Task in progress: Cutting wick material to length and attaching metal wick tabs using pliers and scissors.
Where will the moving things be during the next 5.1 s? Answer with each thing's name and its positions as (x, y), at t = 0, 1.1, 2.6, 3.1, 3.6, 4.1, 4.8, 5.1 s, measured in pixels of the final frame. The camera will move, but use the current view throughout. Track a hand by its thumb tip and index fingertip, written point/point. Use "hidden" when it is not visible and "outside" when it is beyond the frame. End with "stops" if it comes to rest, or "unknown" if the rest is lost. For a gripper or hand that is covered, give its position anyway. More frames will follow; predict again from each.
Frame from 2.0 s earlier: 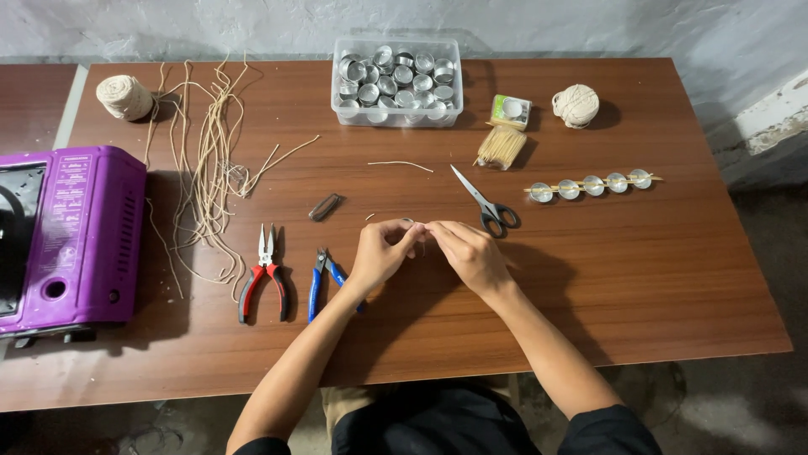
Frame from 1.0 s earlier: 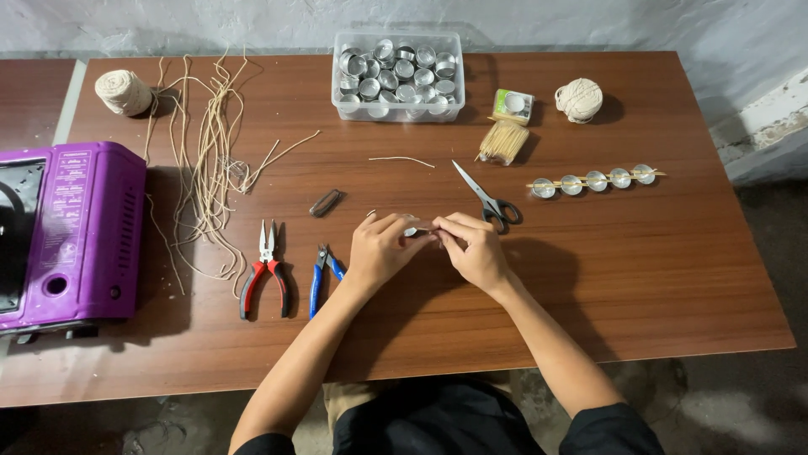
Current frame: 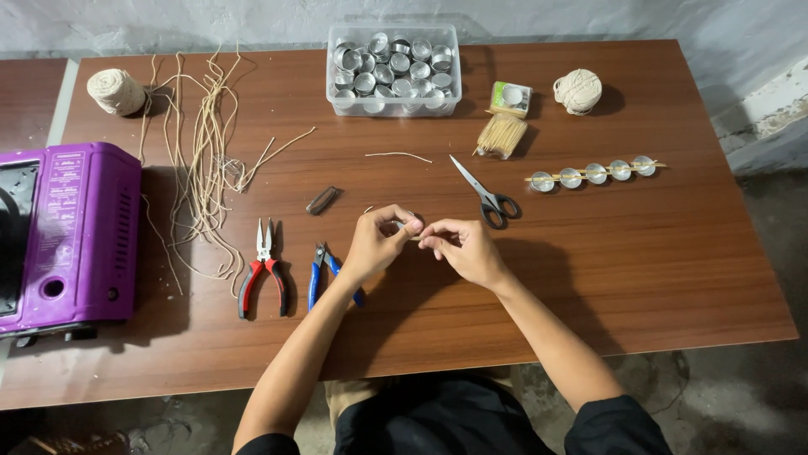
short piece of wick: (417, 238) (421, 229) (422, 230) (417, 247) (421, 228) (422, 214) (424, 222) (425, 223)
left hand: (422, 225)/(419, 225) (410, 231)/(407, 236) (411, 231)/(408, 241) (422, 239)/(419, 239) (416, 222)/(419, 223) (420, 221)/(426, 214) (433, 227)/(428, 224) (426, 223)/(425, 221)
right hand: (426, 238)/(422, 237) (429, 227)/(425, 225) (438, 226)/(427, 226) (427, 243)/(426, 246) (425, 228)/(424, 226) (430, 216)/(428, 214) (428, 224)/(427, 221) (431, 225)/(427, 221)

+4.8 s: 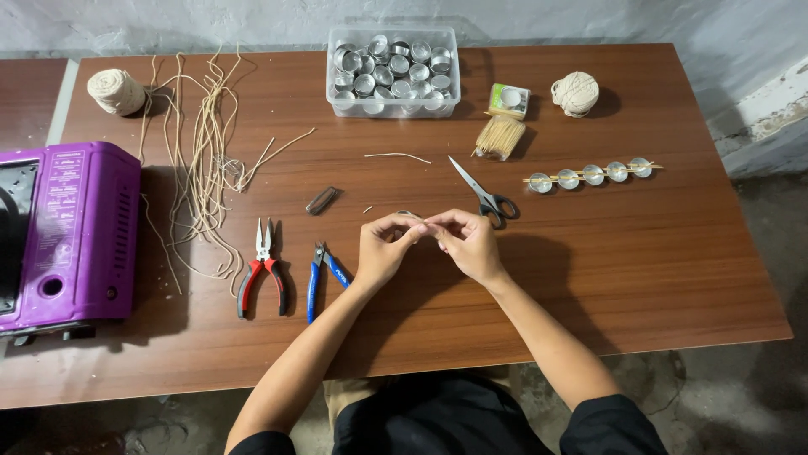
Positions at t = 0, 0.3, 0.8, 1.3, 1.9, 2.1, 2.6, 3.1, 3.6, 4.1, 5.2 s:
short piece of wick: (423, 222) (424, 223) (420, 220) (422, 224) (427, 228) (427, 231) (424, 234) (423, 234) (421, 235) (422, 225) (427, 205)
left hand: (432, 227)/(427, 224) (425, 223)/(424, 222) (416, 217)/(414, 218) (424, 221)/(421, 220) (423, 233)/(419, 229) (424, 238)/(416, 234) (425, 242)/(421, 236) (423, 244)/(420, 239) (422, 245)/(419, 242) (423, 234)/(422, 231) (300, 287)/(242, 280)
right hand: (427, 224)/(426, 221) (431, 225)/(427, 221) (429, 222)/(423, 220) (427, 227)/(427, 226) (433, 236)/(428, 230) (433, 242)/(432, 232) (427, 235)/(425, 233) (426, 238)/(424, 237) (424, 237)/(421, 238) (424, 234)/(419, 219) (427, 220)/(428, 224)

